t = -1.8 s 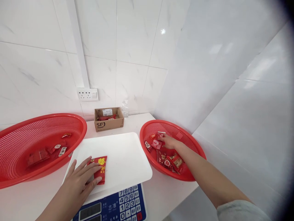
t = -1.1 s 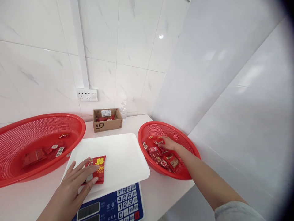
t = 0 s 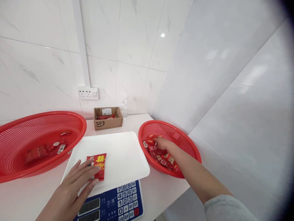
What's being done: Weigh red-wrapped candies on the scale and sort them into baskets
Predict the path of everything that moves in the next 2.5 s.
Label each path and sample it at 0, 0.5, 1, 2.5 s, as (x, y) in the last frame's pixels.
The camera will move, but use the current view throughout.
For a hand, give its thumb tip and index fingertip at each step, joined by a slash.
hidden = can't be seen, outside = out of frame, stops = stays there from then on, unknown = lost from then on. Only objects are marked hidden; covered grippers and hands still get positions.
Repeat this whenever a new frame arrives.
dark red candy packet with white print: hidden hidden (149, 141) (125, 157)
left hand: (94, 184)/(101, 170) (95, 184)/(101, 170) (92, 186)/(97, 171) (105, 171)/(109, 151)
right hand: (155, 144)/(154, 141) (149, 142)/(149, 140) (145, 142)/(146, 139) (126, 165)/(124, 154)

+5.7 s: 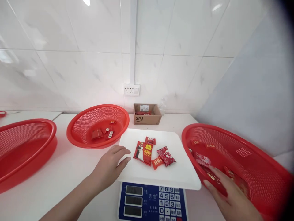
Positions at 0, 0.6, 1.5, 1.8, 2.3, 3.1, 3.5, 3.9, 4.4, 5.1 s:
large red packet with gold lettering and wedding couple: (143, 153) (144, 156) (157, 163) (156, 162) (154, 161) (156, 165) (158, 165) (163, 174) (166, 174) (163, 177)
left hand: (128, 157)/(131, 154) (145, 156)/(141, 150) (158, 169)/(147, 148) (161, 170)/(153, 151) (159, 167)/(157, 153) (160, 168)/(156, 150) (159, 167)/(160, 171) (165, 177)/(170, 173) (168, 184)/(159, 197) (164, 168)/(169, 165)
right hand: (208, 181)/(208, 167) (206, 183)/(205, 172) (162, 172)/(157, 175) (161, 170)/(157, 176) (160, 171)/(160, 187) (162, 170)/(164, 183) (163, 170)/(164, 181) (163, 171)/(154, 171) (165, 169)/(157, 172) (164, 165)/(156, 166)

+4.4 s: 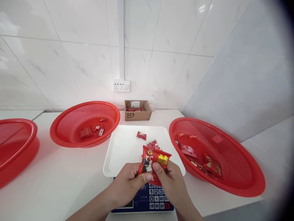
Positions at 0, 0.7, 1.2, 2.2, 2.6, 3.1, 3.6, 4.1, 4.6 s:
large red packet with gold lettering and wedding couple: (154, 165) (151, 167) (152, 171) (148, 146) (146, 137) (140, 137) (144, 143) (145, 147) (155, 146)
left hand: (156, 173)/(148, 186) (152, 159)/(157, 156) (155, 161)/(148, 167) (151, 134)/(146, 140) (150, 129)/(145, 133) (144, 124)/(139, 134) (150, 133)/(147, 138) (151, 135)/(147, 142) (160, 151)/(162, 148)
right hand: (153, 160)/(146, 164) (152, 157)/(145, 159) (151, 155)/(144, 161) (152, 131)/(152, 138) (150, 124)/(148, 132) (143, 133)/(141, 134) (146, 138)/(144, 140) (148, 144)/(143, 146) (158, 142)/(150, 143)

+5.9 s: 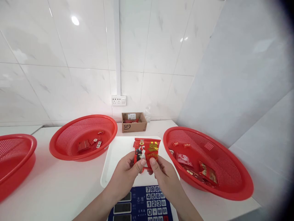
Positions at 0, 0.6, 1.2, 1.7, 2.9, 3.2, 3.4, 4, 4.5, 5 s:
large red packet with gold lettering and wedding couple: (147, 153) (147, 154) (143, 152) (146, 157) (139, 154) (138, 155) (138, 154) (130, 167) (131, 168) (126, 177)
left hand: (147, 157)/(148, 163) (146, 162)/(147, 170) (141, 155)/(145, 169) (145, 161)/(148, 171) (143, 163)/(141, 160) (142, 165)/(142, 163) (139, 159)/(141, 163) (133, 175)/(131, 182) (134, 179)/(133, 185) (130, 183)/(134, 185)
right hand: (150, 157)/(145, 165) (151, 157)/(150, 169) (147, 157)/(147, 170) (148, 158)/(145, 168) (143, 159)/(140, 162) (141, 161)/(140, 165) (140, 160)/(139, 164) (132, 175)/(132, 181) (136, 177)/(142, 189) (130, 187)/(130, 197)

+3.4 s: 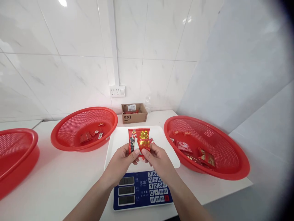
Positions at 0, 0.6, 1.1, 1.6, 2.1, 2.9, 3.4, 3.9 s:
large red packet with gold lettering and wedding couple: (139, 141) (133, 153) (134, 154) (129, 162) (128, 162) (131, 147) (126, 139) (126, 139)
left hand: (141, 146)/(142, 150) (135, 161)/(134, 168) (137, 164)/(135, 170) (133, 168)/(137, 170) (136, 166)/(137, 162) (137, 156)/(138, 141) (148, 151)/(142, 134) (152, 148)/(149, 134)
right hand: (142, 147)/(140, 151) (134, 161)/(134, 166) (139, 163)/(144, 174) (133, 172)/(133, 181) (132, 169)/(132, 180) (150, 151)/(145, 143) (145, 144)/(143, 135) (156, 143)/(154, 132)

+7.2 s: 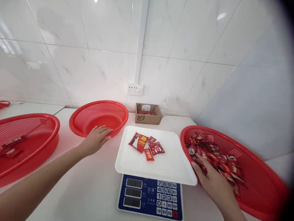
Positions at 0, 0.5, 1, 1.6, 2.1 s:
dark red candy packet with white print: (157, 148) (157, 148) (157, 148) (156, 155) (158, 156)
small orange-red candy with gold text: (149, 155) (149, 155) (146, 150) (143, 150) (111, 130)
left hand: (111, 137)/(113, 131) (152, 159)/(150, 153) (144, 148)/(145, 146) (145, 144)/(143, 143) (159, 163)/(157, 156)
right hand: (194, 161)/(194, 155) (195, 162)/(194, 154) (163, 157)/(159, 144) (162, 160)/(153, 151) (161, 159)/(159, 151)

